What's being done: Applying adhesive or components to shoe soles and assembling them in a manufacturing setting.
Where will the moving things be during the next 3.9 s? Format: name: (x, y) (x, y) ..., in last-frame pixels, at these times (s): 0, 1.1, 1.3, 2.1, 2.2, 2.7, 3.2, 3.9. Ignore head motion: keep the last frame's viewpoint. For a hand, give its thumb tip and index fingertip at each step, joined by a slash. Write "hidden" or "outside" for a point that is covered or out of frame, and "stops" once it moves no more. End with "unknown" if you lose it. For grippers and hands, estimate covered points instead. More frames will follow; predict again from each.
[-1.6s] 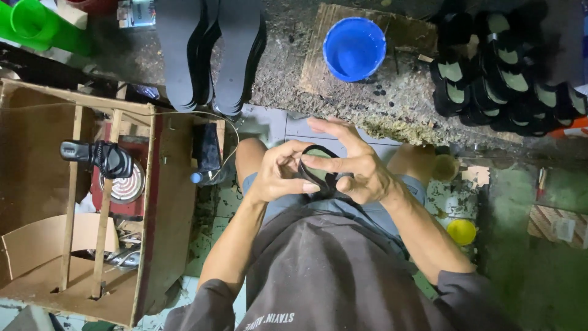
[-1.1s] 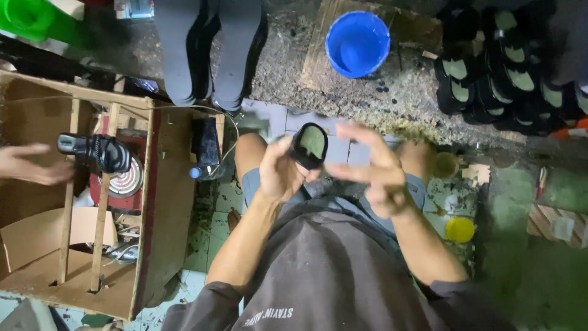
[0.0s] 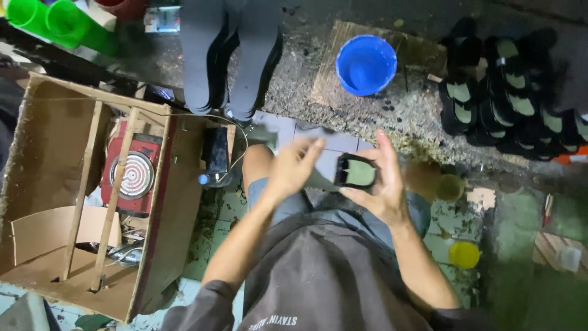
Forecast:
black block heel with green inside: (356, 172) (390, 181) (378, 178) (359, 168) (358, 167) (353, 166) (349, 165) (330, 147)
black flat shoe sole: (254, 51) (366, 196) (367, 192) (373, 187) (372, 187) (367, 186) (364, 185) (338, 183)
left hand: (315, 140)/(318, 148) (348, 157)/(350, 154) (352, 166)/(350, 150) (362, 177)/(356, 155) (361, 176)/(355, 155) (363, 173)/(356, 161) (359, 171)/(353, 166) (326, 155)/(327, 143)
right hand: (344, 190)/(385, 133) (376, 192)/(428, 161) (369, 192)/(419, 171) (362, 179)/(390, 161) (361, 179)/(388, 160) (356, 177)/(383, 159) (351, 179)/(380, 158) (346, 184)/(369, 154)

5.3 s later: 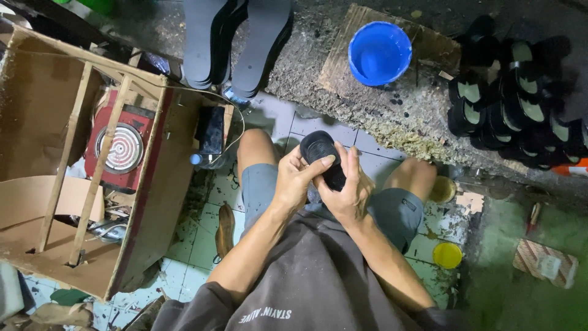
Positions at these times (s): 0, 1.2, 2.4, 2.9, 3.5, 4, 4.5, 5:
black block heel with green inside: (318, 149) (209, 120) hidden hidden hidden hidden hidden hidden
black flat shoe sole: (332, 173) (250, 176) hidden hidden hidden hidden hidden hidden
black block heel with green inside: (526, 85) (526, 85) (526, 85) (526, 85) (526, 85) (539, 78) (554, 70) (328, 178)
left hand: (331, 158)/(324, 150) (238, 166)/(227, 130) unknown
right hand: (329, 159)/(353, 144) (267, 165)/(284, 121) (349, 189)/(361, 178) (344, 186)/(352, 170) (453, 128)/(474, 109) (506, 83)/(560, 55) (527, 76)/(578, 50) (354, 167)/(377, 99)

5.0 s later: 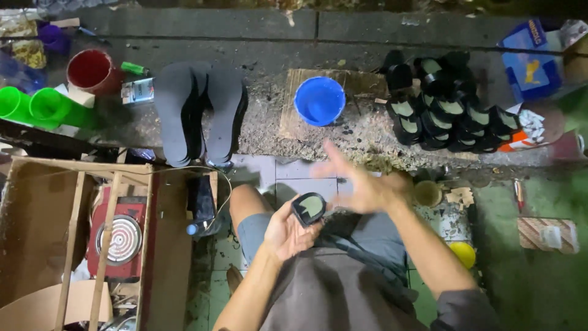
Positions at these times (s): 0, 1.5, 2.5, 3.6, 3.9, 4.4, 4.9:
black block heel with green inside: (309, 209) (289, 179) (291, 193) (296, 200) (297, 198) (294, 197) (298, 198)
left hand: (295, 191)/(322, 211) (304, 184)/(276, 177) (271, 179)/(288, 180) (286, 181)/(299, 203) (287, 179)/(292, 202) (281, 176)/(293, 195) (288, 175)/(302, 196)
right hand: (326, 193)/(324, 134) (305, 201)/(295, 170) (294, 231)/(276, 204) (290, 233)/(275, 190) (306, 247)/(285, 210) (318, 238)/(296, 208) (301, 217)/(320, 161)

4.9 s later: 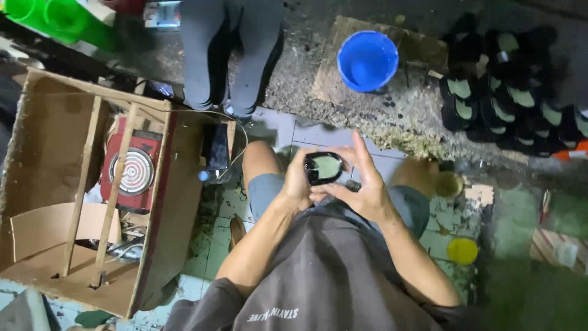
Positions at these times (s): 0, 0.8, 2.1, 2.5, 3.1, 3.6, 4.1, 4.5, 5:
black block heel with green inside: (323, 168) (389, 159) (366, 162) (366, 163) (358, 160) (354, 160) (353, 160) (350, 156) (341, 141)
black flat shoe sole: (198, 48) (287, 141) (387, 185) (385, 184) (374, 182) (373, 179) (372, 180) (372, 181) (366, 178)
left hand: (316, 141)/(327, 166) (281, 165)/(283, 151) (371, 178)/(363, 145) (368, 174)/(364, 149) (367, 167)/(362, 157) (365, 165)/(359, 161) (361, 165)/(356, 162) (360, 161)/(354, 158) (354, 140)/(350, 139)
right hand: (323, 189)/(357, 132) (399, 174)/(400, 143) (369, 175)/(402, 163) (370, 174)/(399, 160) (357, 174)/(386, 157) (355, 173)/(385, 156) (355, 174)/(384, 157) (350, 188)/(389, 163) (351, 183)/(385, 143)

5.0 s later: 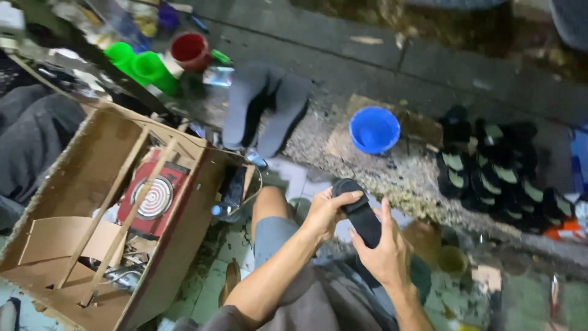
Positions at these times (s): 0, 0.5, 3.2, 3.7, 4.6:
black block heel with green inside: (347, 193) (386, 179) hidden hidden hidden
black flat shoe sole: (366, 223) (402, 222) hidden hidden hidden
black block heel with green inside: (503, 175) (503, 175) (503, 175) (415, 190) (309, 209)
left hand: (359, 193)/(355, 193) (374, 178)/(386, 174) (338, 235)/(340, 234) (350, 237)/(346, 262) (308, 215)/(306, 204)
right hand: (353, 233)/(386, 199) (390, 232)/(444, 186) unknown

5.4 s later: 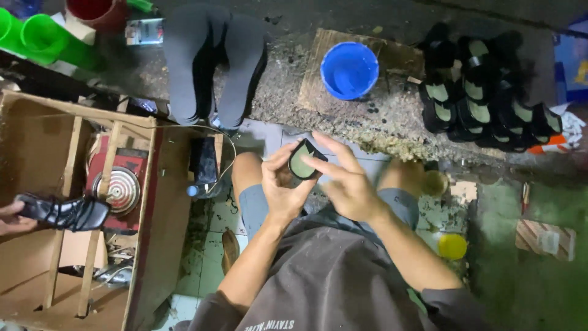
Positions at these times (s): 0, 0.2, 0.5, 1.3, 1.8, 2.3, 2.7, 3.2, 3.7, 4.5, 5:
black block heel with green inside: (306, 161) (309, 162) (312, 162) (311, 180) (300, 162) (310, 173) (322, 172) (370, 165) (398, 162) (346, 173) (345, 174)
black flat shoe sole: (240, 70) (240, 70) (240, 70) (240, 70) (240, 70) (240, 70) (240, 70) (236, 79) (357, 195) (371, 194) (370, 193)
left hand: (321, 175)/(287, 157) (330, 186)/(296, 157) (334, 181)/(305, 152) (308, 201)/(321, 167) (288, 153)/(313, 152) (302, 153)/(320, 172) (319, 151)/(326, 158) (241, 141)/(241, 123) (335, 165)/(336, 160) (361, 187)/(354, 160) (360, 182)/(356, 163)
right hand: (334, 183)/(309, 158) (310, 188)/(317, 145) (316, 190)/(314, 148) (343, 215)/(305, 180) (362, 211)/(328, 174) (325, 219)/(307, 178) (322, 192)/(351, 138) (366, 189)/(394, 139) (404, 183)/(424, 142) (360, 185)/(394, 170) (359, 184)/(388, 167)

